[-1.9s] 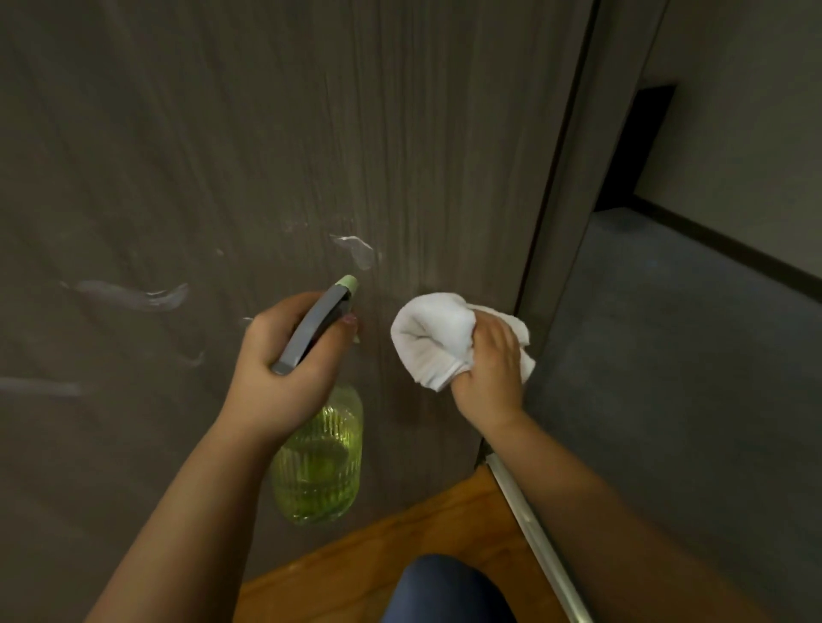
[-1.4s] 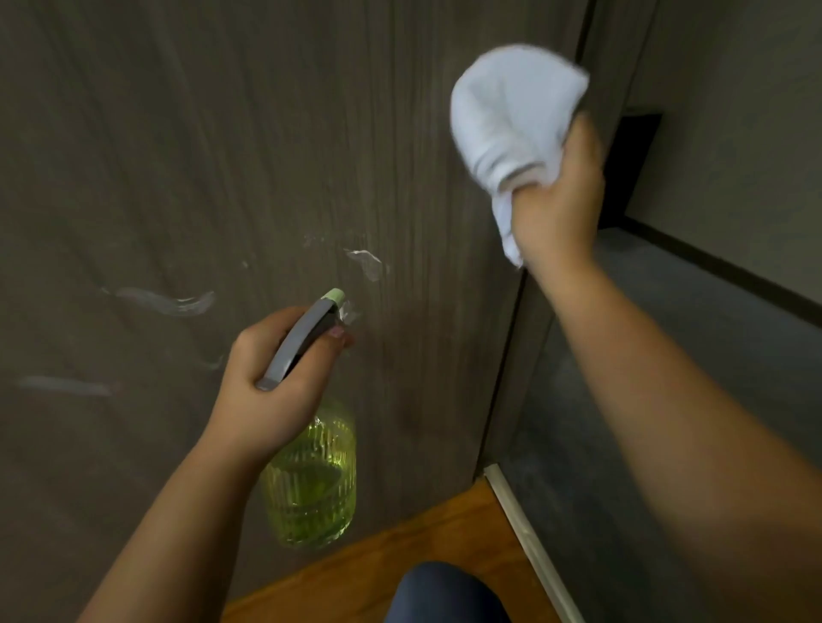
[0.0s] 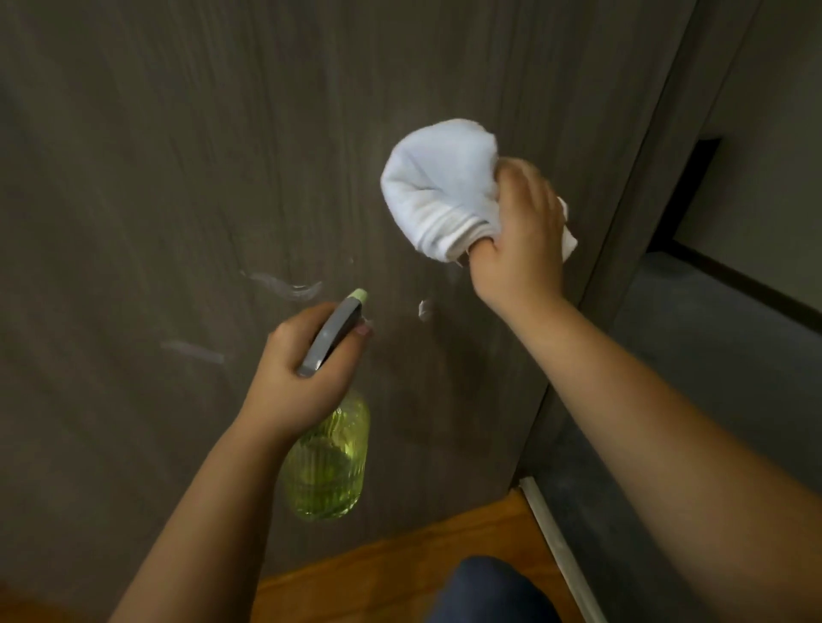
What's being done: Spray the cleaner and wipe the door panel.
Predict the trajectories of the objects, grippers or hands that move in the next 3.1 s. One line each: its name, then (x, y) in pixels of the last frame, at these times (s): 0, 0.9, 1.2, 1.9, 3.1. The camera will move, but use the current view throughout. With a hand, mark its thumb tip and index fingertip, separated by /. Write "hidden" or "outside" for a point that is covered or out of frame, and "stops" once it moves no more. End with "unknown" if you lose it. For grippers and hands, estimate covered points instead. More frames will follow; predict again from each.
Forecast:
green spray bottle: (326, 430) (335, 423) (334, 449) (312, 487) (242, 516)
white cloth: (452, 193) (443, 209) (429, 294) (457, 343) (335, 385)
left hand: (367, 323)/(361, 332) (357, 327)/(357, 336) (352, 346)/(348, 356) (348, 372)/(349, 381) (265, 397)/(275, 406)
right hand: (480, 221)/(488, 180) (472, 234)/(473, 201) (448, 299)/(449, 273) (457, 337)/(462, 318) (346, 392)/(329, 367)

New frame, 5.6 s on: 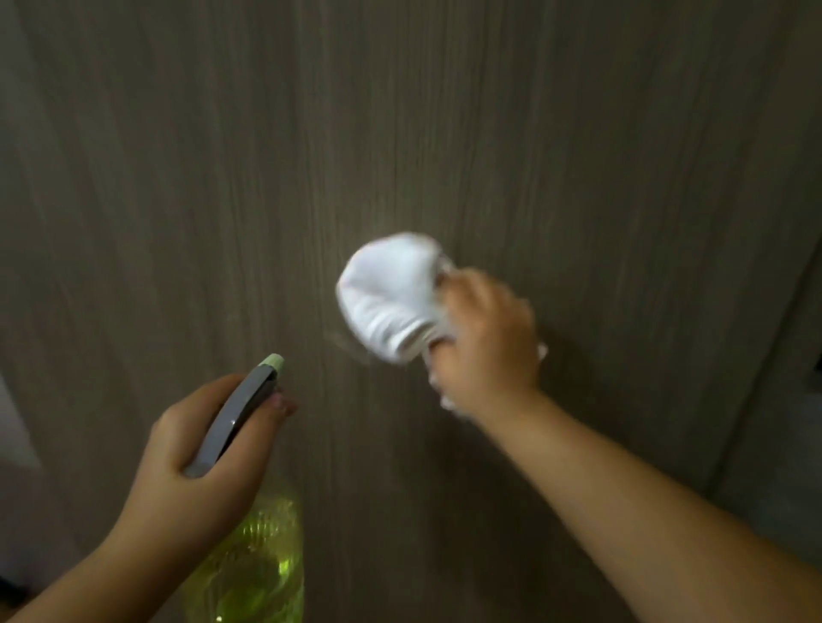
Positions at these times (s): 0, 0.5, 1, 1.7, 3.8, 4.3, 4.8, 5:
green spray bottle: hidden hidden (235, 512) (405, 503) hidden hidden hidden hidden
white cloth: (401, 298) (347, 297) (355, 417) (493, 406) (296, 386) (176, 346) outside hidden
right hand: (442, 329)/(441, 268) (381, 318)/(372, 275) (380, 444)/(359, 399) (469, 364)/(467, 346) (308, 456)/(326, 380) (216, 389)/(207, 320) outside unknown

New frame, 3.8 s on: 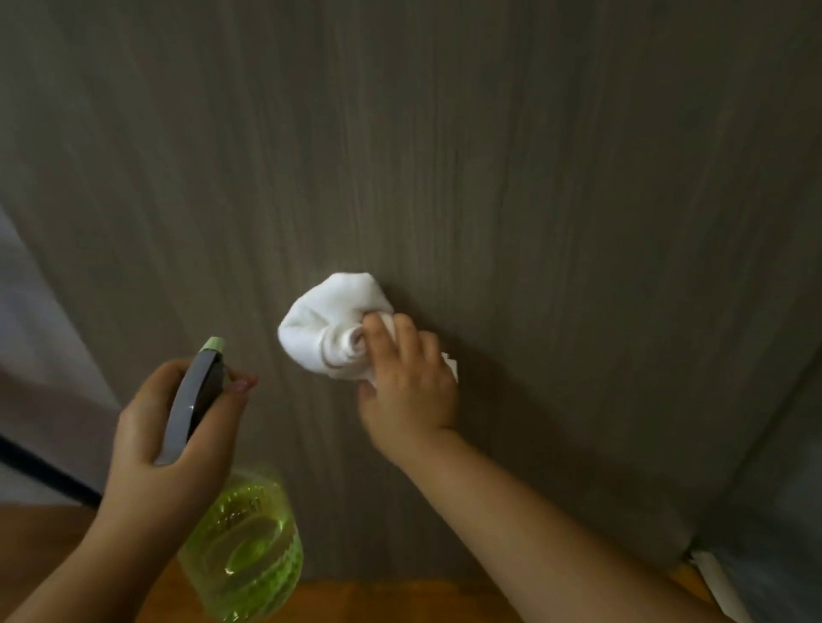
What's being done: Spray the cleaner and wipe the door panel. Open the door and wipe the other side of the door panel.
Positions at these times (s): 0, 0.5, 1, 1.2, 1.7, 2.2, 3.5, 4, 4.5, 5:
white cloth: (340, 328) (223, 288) hidden hidden hidden outside hidden hidden hidden hidden
brown wooden door: (411, 244) (411, 244) (411, 244) (411, 244) outside outside hidden hidden hidden hidden
right hand: (357, 394)/(370, 321) (266, 329)/(250, 261) unknown

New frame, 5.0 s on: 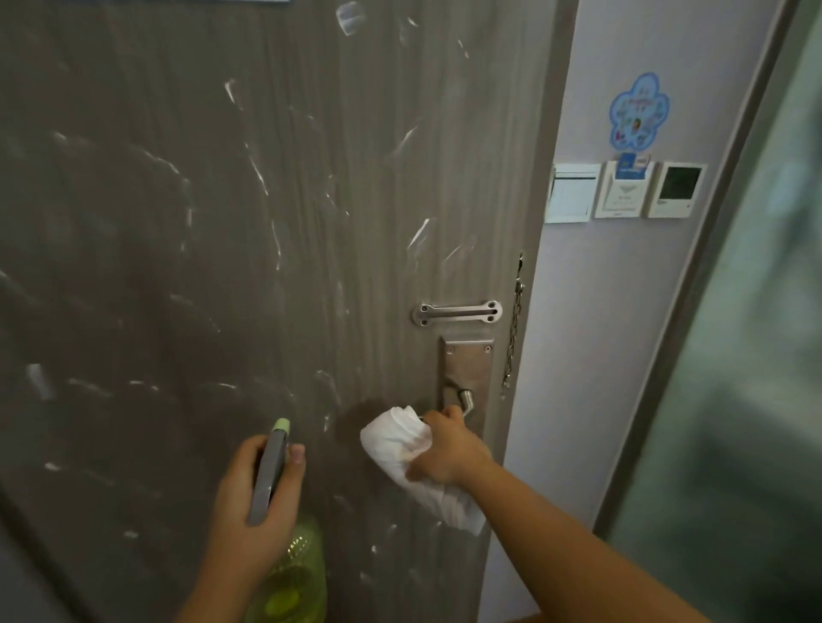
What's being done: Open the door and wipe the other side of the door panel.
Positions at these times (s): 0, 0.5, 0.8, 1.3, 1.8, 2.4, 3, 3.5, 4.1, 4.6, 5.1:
green spray bottle: (288, 552) (303, 438) (319, 436) (337, 444) (357, 464) (368, 443) (297, 419) (274, 406) (186, 396) (270, 389) (256, 380)
white cloth: (406, 456) (403, 414) (403, 411) (425, 396) (421, 405) (384, 348) (336, 327) (308, 311) (352, 328) (314, 368) (302, 365)
brown wooden door: (276, 295) (283, 283) (293, 276) (219, 220) stops
left hand: (306, 445)/(300, 452) (326, 364)/(323, 368) (343, 362)/(339, 364) (354, 362)/(348, 360) (365, 384)/(360, 383) (386, 350)/(364, 348) (291, 317)/(275, 298) (272, 310)/(269, 303) (239, 304)/(233, 275) (290, 291)/(284, 268) (270, 268)/(269, 260)
right hand: (404, 474)/(421, 421) (404, 427)/(418, 387) (402, 426)/(416, 389) (413, 390)/(418, 362) (413, 396)/(424, 363) (368, 336)/(384, 324) (389, 315)/(357, 290) (347, 290)/(333, 303) (320, 234)/(311, 242) (293, 272)/(313, 275) (296, 300)/(295, 309)

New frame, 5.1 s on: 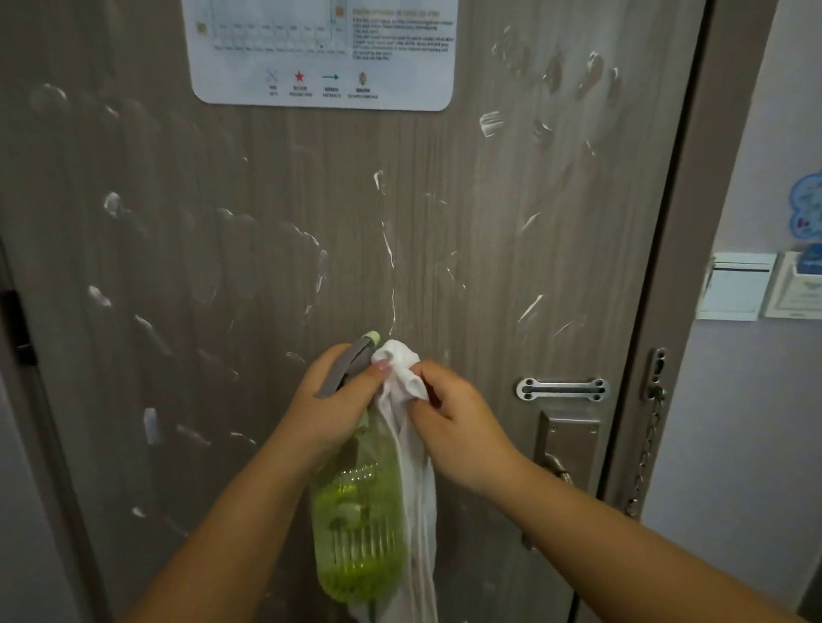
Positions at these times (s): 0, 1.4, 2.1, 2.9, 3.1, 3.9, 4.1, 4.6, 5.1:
green spray bottle: (358, 491) (326, 472) (392, 510) (348, 499) (309, 509) (363, 503) (374, 479) (426, 471) (389, 466)
white cloth: (410, 478) (467, 440) (516, 423) (443, 495) (466, 457) (499, 447) (503, 427) (453, 421) (486, 423)
left hand: (387, 356)/(387, 347) (402, 399)/(391, 347) (442, 456)/(469, 408) (406, 407)/(451, 360) (394, 436)/(407, 375) (417, 422)/(408, 391) (437, 419)/(418, 370) (428, 366)/(430, 339) (415, 345)/(415, 321)
right hand: (409, 394)/(407, 404) (450, 272)/(439, 272) (530, 250)/(524, 251) (459, 401)/(445, 392) (473, 347)/(452, 340) (503, 363)/(481, 363) (515, 325)/(488, 323) (435, 356)/(430, 351) (521, 311)/(499, 324)

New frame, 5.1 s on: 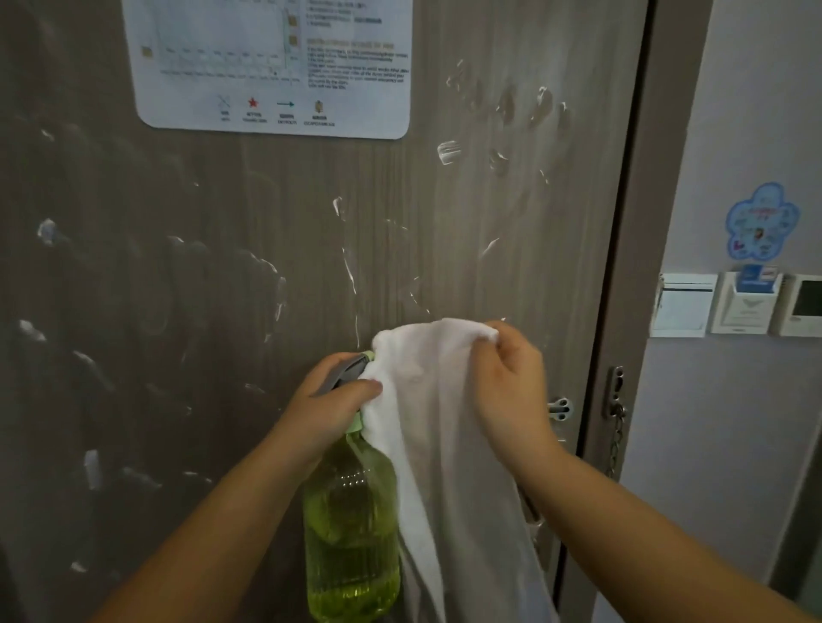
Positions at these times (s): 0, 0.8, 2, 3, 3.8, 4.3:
green spray bottle: (351, 507) (318, 540) (343, 504) (196, 462) (187, 555) (123, 524)
white cloth: (450, 456) (417, 532) (416, 423) (418, 438) (376, 467) (330, 472)
left hand: (377, 375)/(376, 351) (381, 425)/(404, 387) (377, 368)/(388, 358) (300, 340)/(275, 309) (324, 412)/(305, 365) (281, 419)/(308, 362)
right hand: (482, 338)/(460, 353) (377, 456)/(394, 411) (438, 519)/(408, 486) (421, 335)/(399, 338) (369, 392)/(366, 379) (340, 404)/(316, 383)

